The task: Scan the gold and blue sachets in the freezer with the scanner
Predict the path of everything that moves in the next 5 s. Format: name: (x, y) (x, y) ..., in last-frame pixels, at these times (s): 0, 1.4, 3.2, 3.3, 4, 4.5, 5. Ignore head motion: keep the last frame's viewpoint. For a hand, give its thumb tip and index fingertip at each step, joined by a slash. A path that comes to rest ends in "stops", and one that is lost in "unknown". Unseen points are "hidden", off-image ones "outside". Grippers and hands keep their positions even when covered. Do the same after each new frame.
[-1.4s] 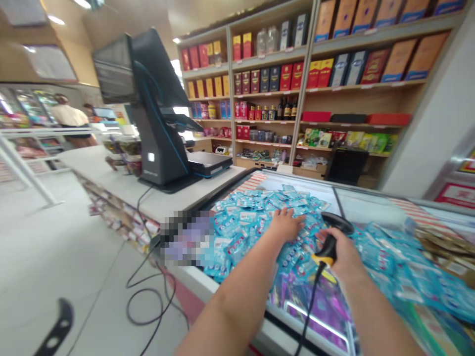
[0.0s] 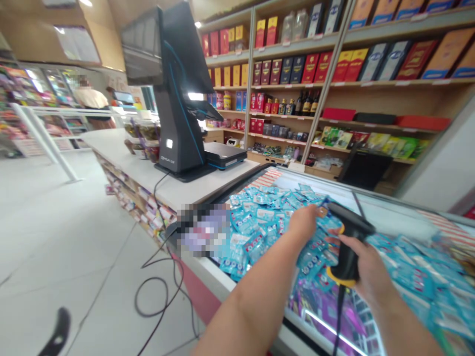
black and yellow barcode scanner: (347, 247) (340, 250) (340, 240) (343, 239) (338, 241) (381, 274) (441, 306)
small blue sachet: (324, 209) (287, 201) hidden (321, 214) (307, 202) (339, 231) hidden
left hand: (314, 212)/(316, 213) (295, 196)/(297, 191) unknown
right hand: (336, 235)/(334, 230) (329, 240)/(322, 235) (338, 230)/(333, 224) (341, 229)/(336, 223) (333, 230)/(327, 226) (372, 257)/(364, 254) (431, 288)/(413, 281)

